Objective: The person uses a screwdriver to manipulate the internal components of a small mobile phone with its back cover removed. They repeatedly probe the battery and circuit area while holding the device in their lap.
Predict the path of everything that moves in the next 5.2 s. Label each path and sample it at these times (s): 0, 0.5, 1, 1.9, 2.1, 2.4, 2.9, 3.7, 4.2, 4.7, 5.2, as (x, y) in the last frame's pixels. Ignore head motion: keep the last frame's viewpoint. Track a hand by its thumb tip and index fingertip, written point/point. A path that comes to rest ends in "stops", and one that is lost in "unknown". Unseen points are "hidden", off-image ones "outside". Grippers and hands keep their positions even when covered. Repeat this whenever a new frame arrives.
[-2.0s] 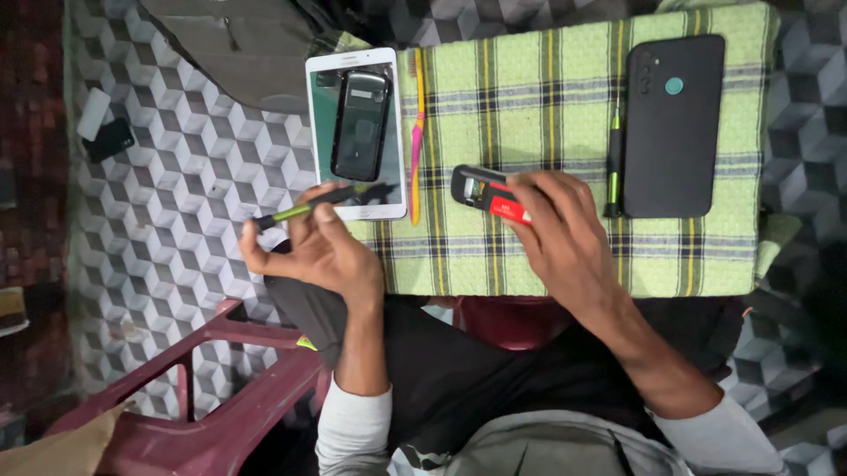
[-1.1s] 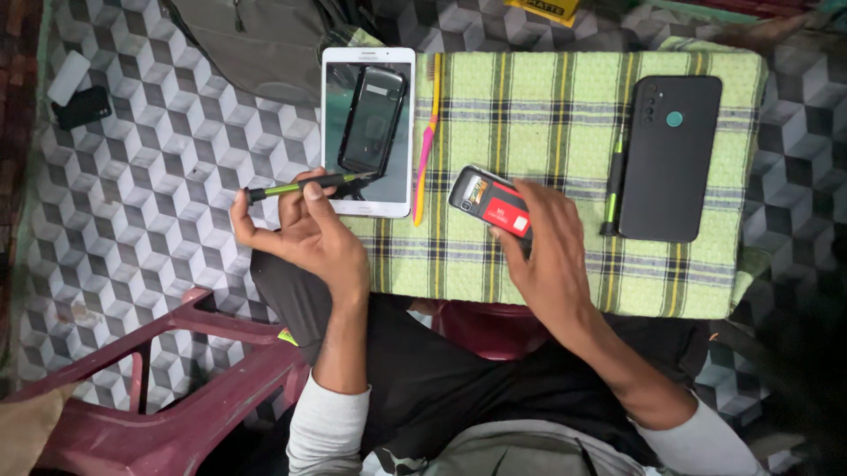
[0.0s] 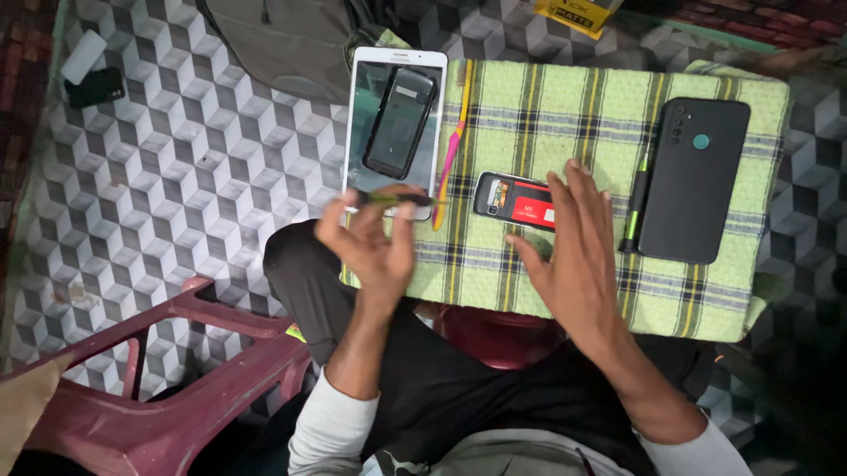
black and green screwdriver: (393, 200) (443, 207) (460, 200) (457, 197) (372, 158) (326, 132) (290, 134) (307, 138) (294, 135) (335, 138) (330, 136)
left hand: (412, 203)/(355, 187) (454, 215)/(419, 196) (477, 215)/(452, 193) (469, 207)/(443, 184) (397, 168)/(322, 148) (357, 128)/(267, 126) (315, 136)/(237, 136) (316, 139)/(253, 129) (307, 137)/(244, 124) (346, 144)/(286, 117) (343, 142)/(281, 117)
right hand: (510, 241)/(556, 180) (512, 232)/(554, 174) (520, 226)/(555, 176) (524, 225)/(553, 176) (524, 231)/(557, 179) (568, 244)/(579, 240) (525, 229)/(561, 172) (518, 228)/(548, 177) (519, 226)/(545, 182) stops

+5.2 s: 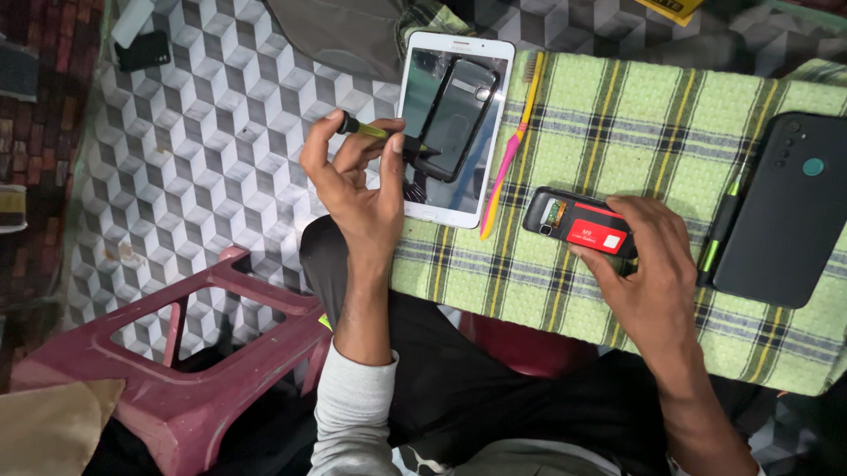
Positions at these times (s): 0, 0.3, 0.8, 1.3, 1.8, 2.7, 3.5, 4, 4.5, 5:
black and green screwdriver: (386, 136) (387, 136) (388, 135) (404, 144) (480, 149) (485, 145) (494, 148) (490, 150) (453, 149) (431, 138)
small phone with exposed red battery: (580, 223) (581, 224) (581, 224) (585, 223) (596, 225) (598, 224) (602, 225) (598, 224) (599, 225) (579, 225)
left hand: (398, 142)/(337, 114) (399, 141)/(339, 115) (399, 140)/(342, 114) (408, 145)/(340, 113) (488, 151)/(434, 108) (493, 143)/(441, 102) (504, 152)/(453, 107) (498, 153)/(446, 108) (466, 152)/(404, 115) (438, 140)/(363, 105)
right hand: (575, 249)/(612, 201) (573, 249)/(611, 201) (573, 250)/(611, 202) (576, 248)/(614, 201) (582, 251)/(621, 201) (582, 255)/(621, 201) (584, 255)/(622, 202) (581, 256)/(620, 201) (583, 253)/(623, 199) (566, 406)/(551, 377)

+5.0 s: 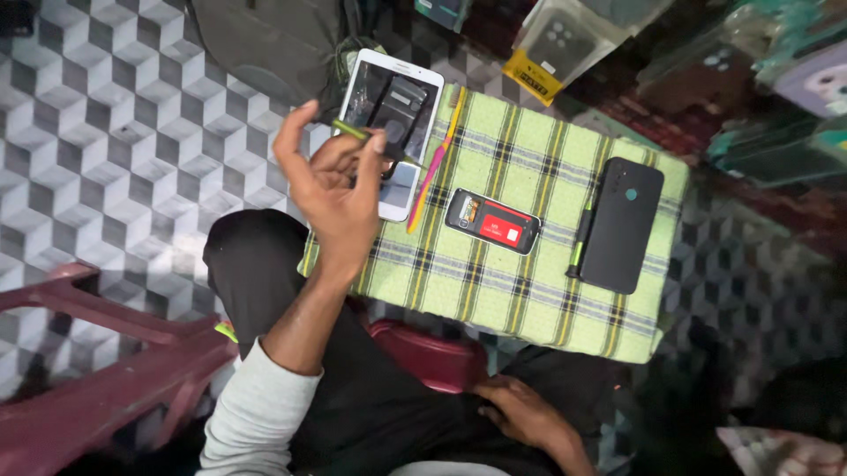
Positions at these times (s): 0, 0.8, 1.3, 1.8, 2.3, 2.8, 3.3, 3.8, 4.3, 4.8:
black and green screwdriver: (371, 140) (374, 139) (377, 135) (375, 149) (406, 163) (425, 165) (432, 170) (438, 172) (440, 172) (459, 168)
left hand: (376, 143)/(310, 104) (387, 139)/(328, 106) (393, 139)/(331, 109) (388, 155)/(328, 123) (421, 175)/(374, 132) (429, 183)/(403, 144) (439, 188)/(415, 151) (441, 187)/(419, 152) (444, 186)/(425, 150) (477, 179)/(459, 148)
right hand: (481, 409)/(467, 382) (485, 389)/(475, 372) (488, 422)/(476, 407) (499, 400)/(494, 390) (498, 276)/(533, 215) (491, 255)/(517, 209) stops

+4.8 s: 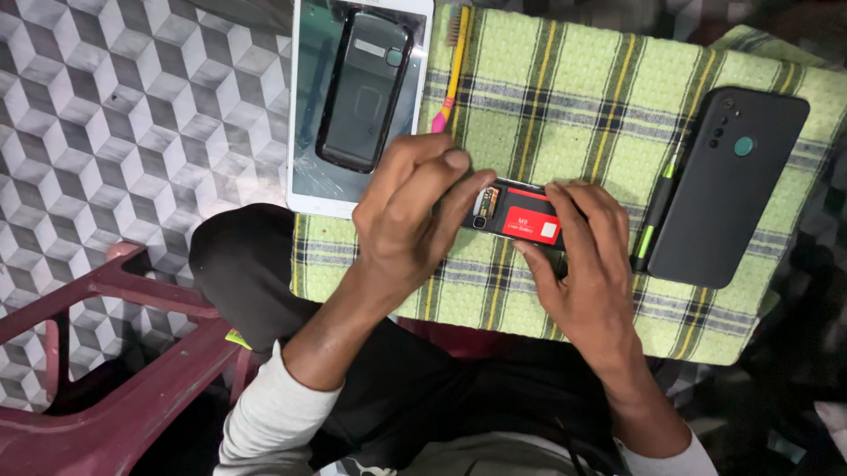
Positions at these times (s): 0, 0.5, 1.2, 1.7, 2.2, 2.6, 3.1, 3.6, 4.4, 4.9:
black and green screwdriver: (459, 163) (478, 146) (457, 155) (469, 157) (461, 151) (463, 162) (486, 162) (482, 166) (480, 161) (471, 150)
small phone with exposed red battery: (517, 214) (518, 214) (518, 211) (521, 211) (521, 212) (522, 212) (533, 212) stops
left hand: (489, 167)/(453, 145) (486, 169)/(477, 140) (479, 180)/(446, 136) (480, 186)/(467, 147) (475, 179)/(454, 130) (471, 178)/(456, 156) (495, 167)/(493, 155) (480, 175)/(483, 147) (483, 162)/(482, 146) (475, 167)/(467, 131)

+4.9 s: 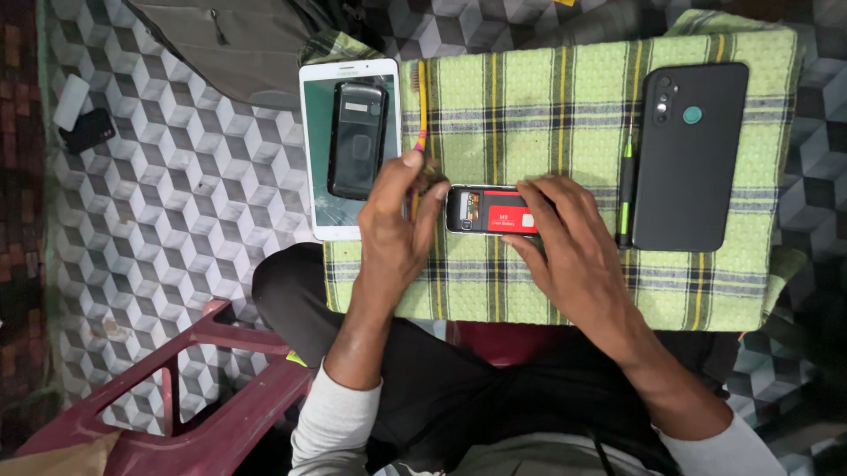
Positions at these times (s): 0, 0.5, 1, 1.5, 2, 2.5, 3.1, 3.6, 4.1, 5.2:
black and green screwdriver: (427, 169) (427, 174) (426, 174) (420, 177) (424, 175) (391, 186) (394, 191) (402, 189) (417, 177) (427, 173)
left hand: (444, 184)/(411, 154) (440, 179)/(406, 165) (437, 184)/(406, 161) (441, 178)/(396, 164) (439, 184)/(406, 164) (407, 193)/(349, 176) (411, 195)/(360, 186) (416, 193)/(371, 180) (434, 183)/(399, 165) (442, 183)/(415, 147)

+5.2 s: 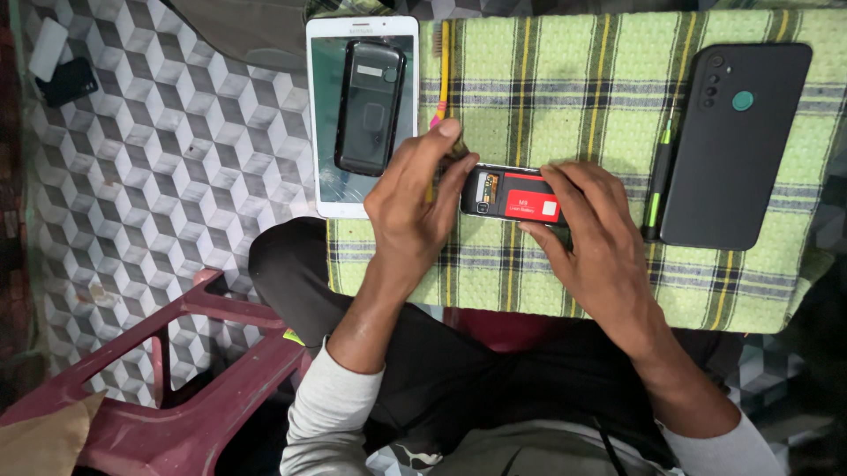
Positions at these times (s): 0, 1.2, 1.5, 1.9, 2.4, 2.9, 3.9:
black and green screwdriver: (457, 147) (438, 136) (331, 143) (321, 145) (173, 268) (243, 293) (271, 275)
left hand: (469, 159)/(448, 117) (451, 160)/(416, 107) (355, 152)/(258, 136) (346, 152)/(241, 145) (190, 261)/(183, 272) (257, 287)/(243, 295) (275, 258)/(264, 280)

